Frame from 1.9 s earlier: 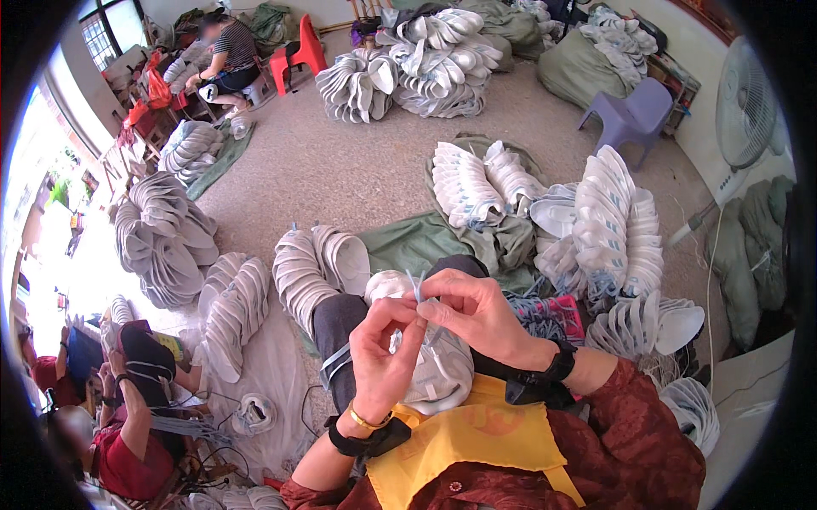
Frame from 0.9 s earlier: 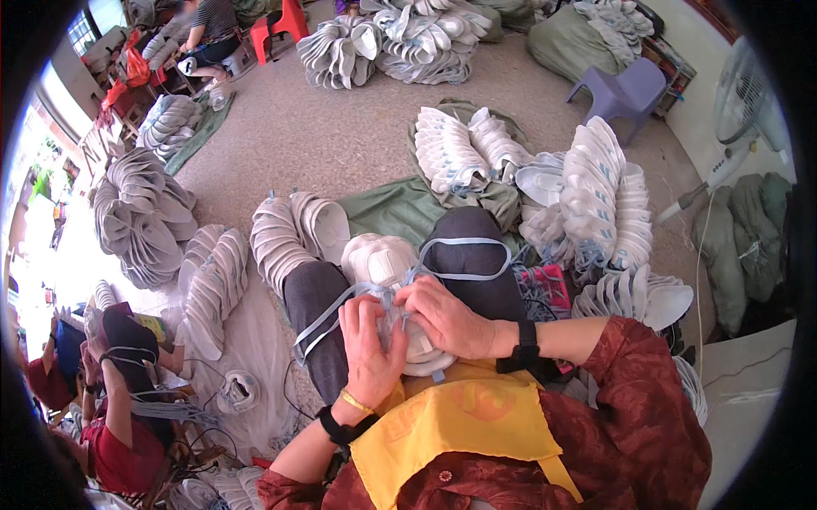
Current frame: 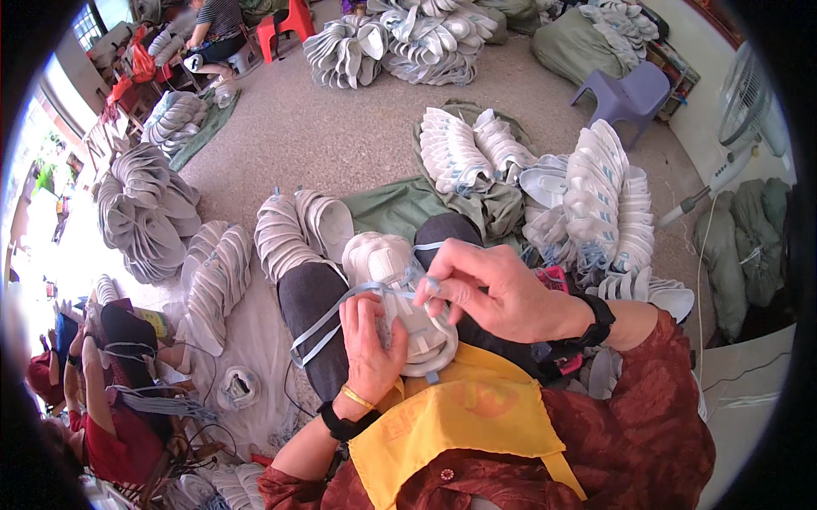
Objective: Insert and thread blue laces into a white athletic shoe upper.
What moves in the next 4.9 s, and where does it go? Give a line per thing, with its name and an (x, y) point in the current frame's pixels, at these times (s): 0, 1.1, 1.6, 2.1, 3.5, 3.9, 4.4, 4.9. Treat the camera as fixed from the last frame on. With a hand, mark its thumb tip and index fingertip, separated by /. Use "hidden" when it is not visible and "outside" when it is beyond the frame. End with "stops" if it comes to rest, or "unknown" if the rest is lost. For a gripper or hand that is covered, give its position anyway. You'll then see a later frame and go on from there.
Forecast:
light blue shoelace: (401, 288) (401, 201) (433, 186) (507, 238) (393, 299) stops
left hand: (393, 323)/(381, 312) (373, 292)/(368, 288) (395, 290)/(388, 277) (391, 328)/(379, 311) (301, 362)/(297, 353) (363, 331)/(351, 338) (364, 337)/(352, 346) (361, 359)/(348, 364)

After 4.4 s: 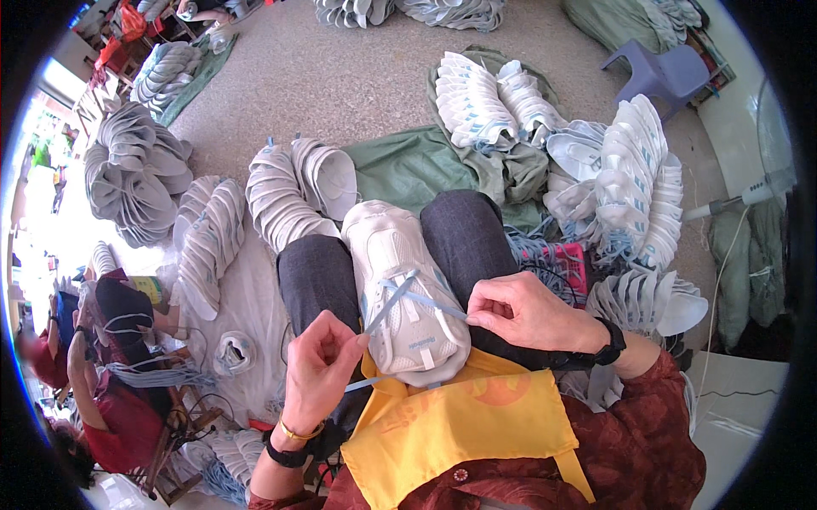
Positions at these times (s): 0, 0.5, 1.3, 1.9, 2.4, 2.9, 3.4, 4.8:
left hand: (364, 337)/(349, 347) (359, 363)/(345, 369) (353, 337)/(342, 339) (349, 345)/(342, 352) (292, 359)/(288, 360) (192, 384)/(189, 386) (149, 398)/(148, 402) (131, 388)/(129, 387)
right hand: (472, 317)/(479, 313) (473, 314)/(479, 310) (440, 312)/(440, 291) (463, 303)/(456, 289) (545, 253)/(538, 246) (643, 205)/(634, 191) (685, 189)/(679, 178) (682, 186)/(681, 195)

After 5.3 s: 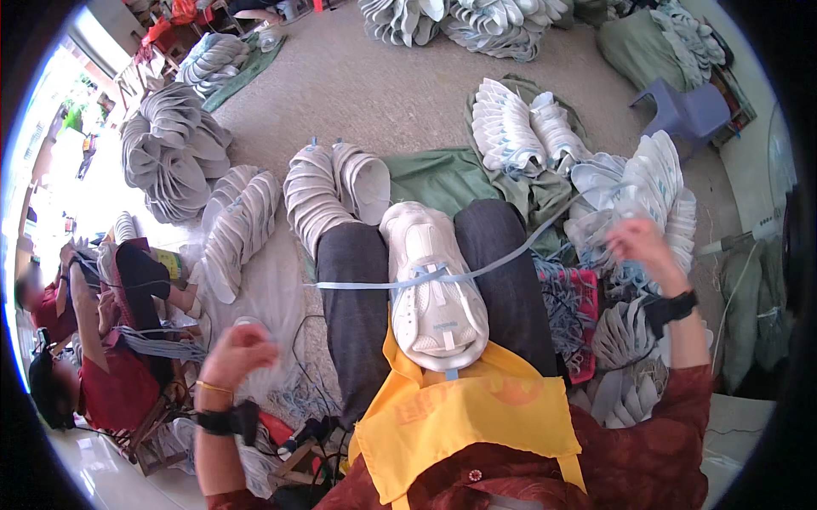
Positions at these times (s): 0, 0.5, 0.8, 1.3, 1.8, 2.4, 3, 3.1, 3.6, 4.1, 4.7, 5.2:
left hand: (274, 346)/(268, 346) (362, 309)/(349, 306) (379, 296)/(365, 293) (389, 278)/(367, 280) (393, 276)/(370, 279) (390, 275)/(372, 281) (391, 274)/(372, 283) (396, 277)/(373, 283) (397, 274)/(377, 277) (394, 275)/(375, 277) (399, 274)/(379, 280) (418, 279)/(401, 277)
right hand: (614, 228)/(609, 239) (485, 282)/(480, 279) (448, 297)/(446, 290) (448, 275)/(440, 269) (490, 291)/(477, 288) (478, 277)/(466, 266) (470, 263)/(467, 260) (470, 263)/(469, 259) (461, 266)/(463, 262) (456, 268)/(456, 263) (453, 268)/(462, 254) (455, 287)/(462, 270)

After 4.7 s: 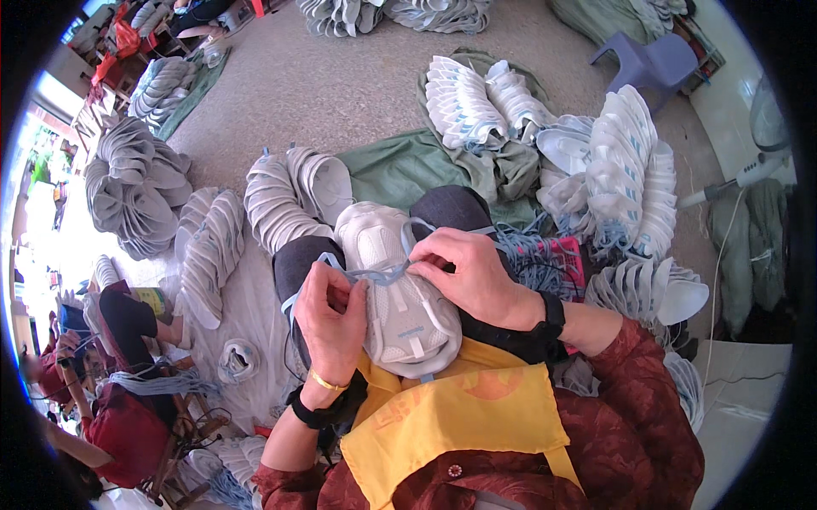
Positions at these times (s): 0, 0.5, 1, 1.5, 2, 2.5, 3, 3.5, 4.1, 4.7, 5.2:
light blue shoelace: (384, 274) (388, 273) (391, 274) (392, 275) (386, 272) (371, 273) (371, 274) (366, 279) (386, 280) (379, 283) (388, 284)
left hand: (359, 282)/(339, 292) (378, 285)/(360, 287) (401, 286)/(366, 276) (402, 286)/(366, 276) (392, 295)/(364, 281) (375, 301)/(361, 278) (369, 297)/(362, 281) (363, 295)/(361, 281) (369, 286)/(363, 269) (374, 283)/(378, 262) (337, 286)/(337, 293)
right hand: (413, 267)/(420, 252) (420, 287)/(425, 267) (431, 276)/(425, 258) (431, 275)/(431, 265) (422, 285)/(422, 279) (396, 297)/(398, 288) (384, 294)/(386, 287) (379, 287)/(384, 280) (419, 290)/(443, 281) (366, 278)/(377, 273) (452, 254)/(461, 271)

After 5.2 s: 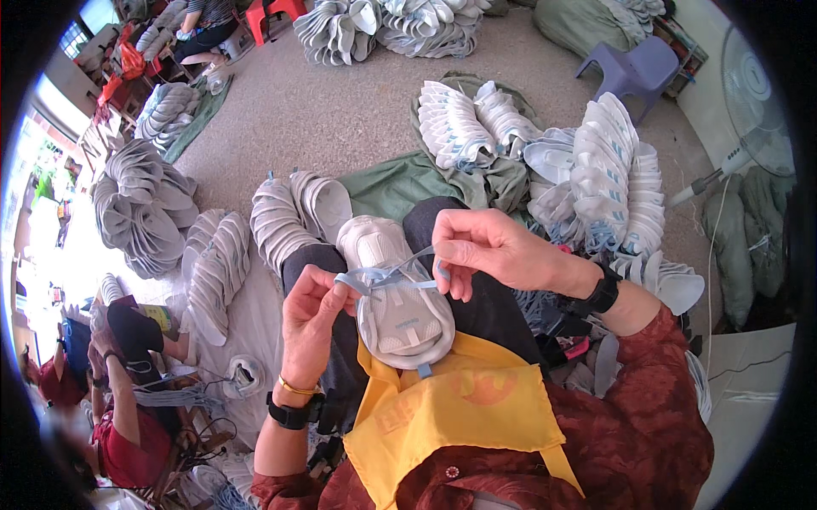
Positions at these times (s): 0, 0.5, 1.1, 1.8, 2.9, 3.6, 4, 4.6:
left hand: (340, 283)/(341, 290) (177, 360)/(176, 361) (359, 293)/(348, 285) (378, 293)/(372, 290) (371, 302)/(360, 299) (357, 315)/(339, 311) (276, 369)/(257, 365) (290, 375)/(271, 368)
right hand: (438, 245)/(447, 261) (655, 189)/(656, 193) (435, 276)/(435, 267) (412, 269)/(416, 264) (431, 276)/(429, 262) (410, 278)/(416, 266) (416, 278)/(413, 266) (443, 296)/(440, 282)

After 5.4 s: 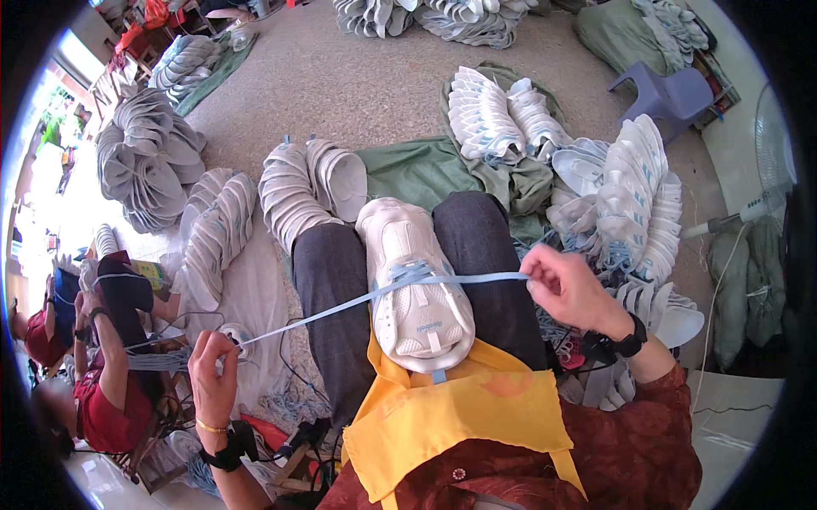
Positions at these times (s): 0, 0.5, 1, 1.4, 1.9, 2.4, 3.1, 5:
left hand: (234, 353)/(227, 350) (217, 354)/(211, 352) (169, 353)/(165, 349) (137, 368)/(136, 369) (141, 345)/(138, 347) (234, 336)/(228, 336) (345, 320)/(322, 313) (375, 290)/(369, 292)
right hand: (531, 285)/(529, 279) (605, 237)/(595, 230) (654, 223)/(645, 215) (681, 210)/(675, 202) (658, 204)/(654, 211) (592, 207)/(581, 215) (441, 297)/(431, 285) (438, 270)/(426, 259)

